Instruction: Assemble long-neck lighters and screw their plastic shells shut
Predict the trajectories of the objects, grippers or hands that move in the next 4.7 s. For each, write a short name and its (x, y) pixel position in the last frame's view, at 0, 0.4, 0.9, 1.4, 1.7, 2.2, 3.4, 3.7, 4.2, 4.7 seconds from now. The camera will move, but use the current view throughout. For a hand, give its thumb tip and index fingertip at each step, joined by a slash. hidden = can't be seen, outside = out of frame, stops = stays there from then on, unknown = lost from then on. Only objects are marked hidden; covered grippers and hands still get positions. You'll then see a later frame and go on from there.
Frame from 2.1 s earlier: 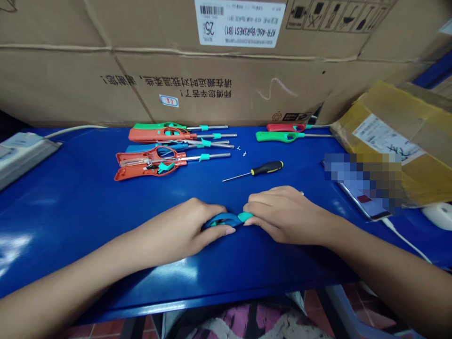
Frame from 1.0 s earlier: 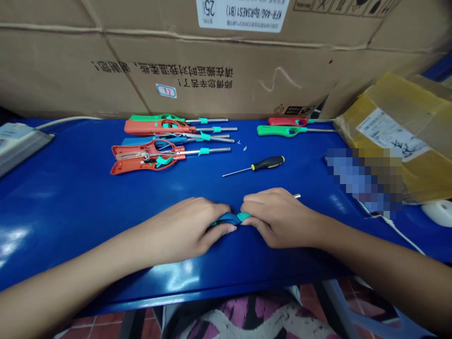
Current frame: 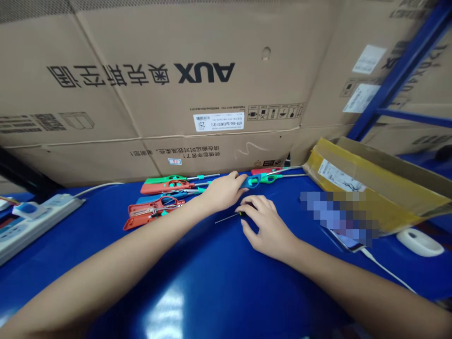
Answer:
blue long-neck lighter: (249, 182) (268, 174) stops
black and yellow screwdriver: (239, 213) (241, 213) (242, 214) (266, 197) (269, 196) (265, 190) (278, 195) stops
orange lighter shell base half: (150, 208) (150, 208) (156, 208) (161, 207) (174, 216) (219, 239) stops
orange lighter shell cover half: (144, 220) (144, 220) (144, 220) (155, 219) (166, 232) (218, 262) (215, 256) stops
green plastic trigger: (164, 214) (164, 214) (164, 214) (168, 215) (178, 227) (232, 262) (233, 254) stops
metal lighter neck with wired igniter: (201, 203) (201, 203) (201, 203) (201, 203) (210, 203) (272, 251) (275, 241) stops
left hand: (246, 189)/(246, 177) (265, 179)/(264, 170) (214, 183)/(208, 184) (163, 225)/(163, 211) (173, 238)/(176, 225) (221, 272)/(226, 252) (341, 336)/(358, 311) outside/(360, 310) (336, 316)/(329, 271) (282, 250)/(293, 254)
right hand: (245, 221)/(236, 213) (246, 222)/(238, 210) (253, 216)/(240, 214) (271, 203)/(265, 198) (276, 198)/(271, 193) (259, 201)/(255, 200) (308, 155)/(283, 181) (316, 151)/(294, 177) (314, 152)/(294, 178) (299, 159)/(283, 186)

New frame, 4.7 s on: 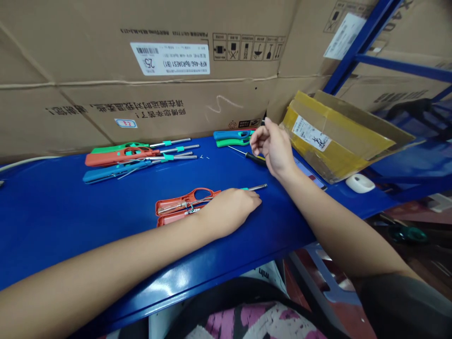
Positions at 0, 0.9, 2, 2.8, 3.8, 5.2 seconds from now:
orange lighter shell base half: (185, 201) (204, 193) (180, 202) (178, 199) (185, 200) (185, 212)
orange lighter shell cover half: (174, 218) (193, 219) (188, 219) (192, 224) (162, 186) (166, 184)
green plastic trigger: (207, 216) (207, 216) (206, 217) (204, 229) (204, 229) (201, 217)
metal lighter neck with wired igniter: (246, 189) (242, 192) (225, 199) (201, 190) (234, 189) (240, 183)
clear lighter gas tank: (174, 207) hidden (170, 210) (175, 206) (177, 208) (177, 199)
left hand: (252, 204)/(262, 206) (223, 193)/(225, 182) (181, 228)/(177, 196) (179, 232)/(179, 236) (161, 192)/(158, 190) (183, 215)/(180, 207)
right hand: (270, 107)/(254, 142) (260, 202)/(261, 206) (203, 173)/(206, 177) (212, 199)/(213, 201) (227, 193)/(230, 193) (204, 221)/(215, 218)

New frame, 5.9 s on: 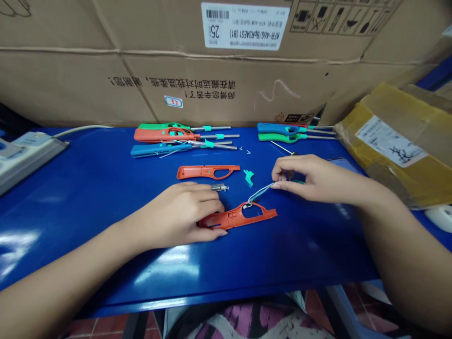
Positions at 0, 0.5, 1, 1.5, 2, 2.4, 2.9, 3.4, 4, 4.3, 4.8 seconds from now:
orange lighter shell base half: (234, 218) (229, 209) (235, 219) (233, 214) (233, 213) (239, 214) stops
green plastic trigger: (249, 176) (249, 176) (249, 176) (249, 176) (249, 176) (249, 176) (254, 174) (248, 166) (231, 195) (238, 197) (272, 158)
metal lighter neck with wired igniter: (295, 183) (289, 188) (290, 187) (294, 186) (298, 189) (296, 192) (298, 188) (290, 187) (306, 193) stops
left hand: (226, 232)/(219, 219) (222, 221)/(217, 211) (226, 230)/(224, 217) (225, 226)/(223, 215) (225, 224)/(223, 213) (234, 201)/(232, 193) (254, 174)/(257, 169) (250, 171)/(250, 163) (233, 203)/(237, 186) (241, 206)/(247, 186) (239, 190)/(243, 184)
right hand: (272, 186)/(277, 185) (284, 194)/(285, 193) (273, 189)/(277, 191) (272, 191)/(277, 187) (285, 196)/(285, 195) (279, 200)/(284, 194) (279, 191)/(278, 194) (262, 185)/(269, 187) (248, 182)/(247, 183) (238, 204)/(243, 206) (268, 160)/(272, 162)

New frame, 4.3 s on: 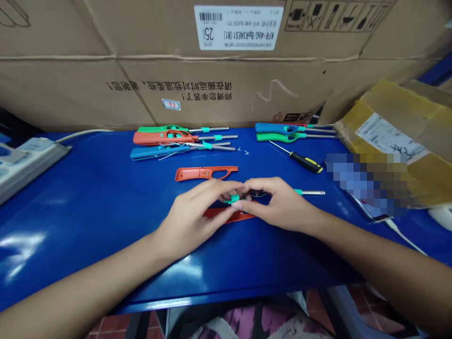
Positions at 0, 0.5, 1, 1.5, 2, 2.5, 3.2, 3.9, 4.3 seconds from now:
green plastic trigger: (234, 199) (268, 160) (266, 189) (257, 203) (262, 204) (256, 204) (253, 200) (251, 203) (249, 200)
metal lighter neck with wired igniter: (299, 192) (299, 192) (298, 204) (278, 211) (287, 215) (278, 212) (278, 213) (272, 212) (267, 211)
left hand: (237, 208)/(243, 188) (236, 191)/(241, 186) (250, 195)/(253, 195) (241, 205)/(245, 203) (242, 204)/(244, 203) (244, 203)/(244, 201) (251, 209)/(246, 193) (251, 196)/(248, 194) (251, 193)/(245, 191)
right hand: (234, 206)/(239, 208) (264, 162)/(269, 164) (266, 195)/(267, 194) (257, 209)/(254, 209) (259, 210)/(255, 208) (254, 204)/(253, 203) (251, 200)/(253, 198) (257, 205)/(251, 200) (259, 213)/(258, 207)

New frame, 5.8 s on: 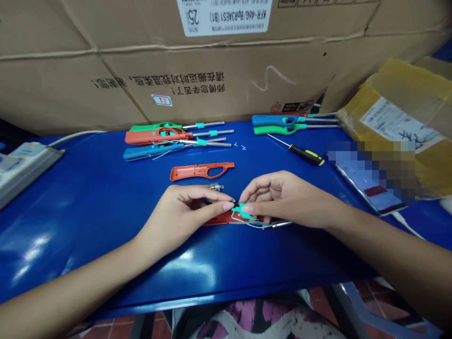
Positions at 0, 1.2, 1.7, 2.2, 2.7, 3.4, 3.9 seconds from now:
green plastic trigger: (244, 211) (241, 208) (240, 204) (243, 202) (242, 201) (243, 202) (244, 205)
metal lighter neck with wired igniter: (282, 224) (255, 219) (274, 209) (254, 206) (254, 206) (255, 208) (257, 212)
left hand: (234, 204)/(233, 202) (228, 222)/(237, 208) (228, 223)/(234, 209) (228, 222)/(235, 208) (228, 223)/(234, 205) (229, 223)/(237, 208) (230, 224)/(239, 211)
right hand: (239, 218)/(241, 207) (247, 209)/(247, 205) (253, 203)/(252, 211) (256, 200)/(255, 206) (254, 201)/(257, 206) stops

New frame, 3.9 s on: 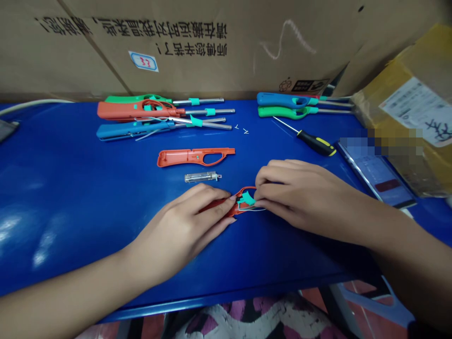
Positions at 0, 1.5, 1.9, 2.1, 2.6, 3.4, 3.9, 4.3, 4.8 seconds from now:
metal lighter neck with wired igniter: (262, 208) (258, 211) (263, 212) (299, 201) (296, 195) (281, 199) (296, 192) (281, 197) (277, 201)
left hand: (229, 221)/(241, 206) (223, 225)/(248, 205) (222, 223)/(246, 200) (219, 225)/(243, 200) (214, 222)/(239, 198) (213, 222)/(241, 198) (214, 221)/(243, 199) (216, 220)/(243, 198) (224, 217)/(244, 196)
right hand: (262, 198)/(261, 205) (260, 207)/(264, 213) (265, 206)/(265, 213) (272, 210)/(272, 204) (280, 203)/(285, 206) (280, 201)/(282, 207) (269, 201)/(268, 199) (261, 199)/(265, 199) (258, 210)/(256, 212)

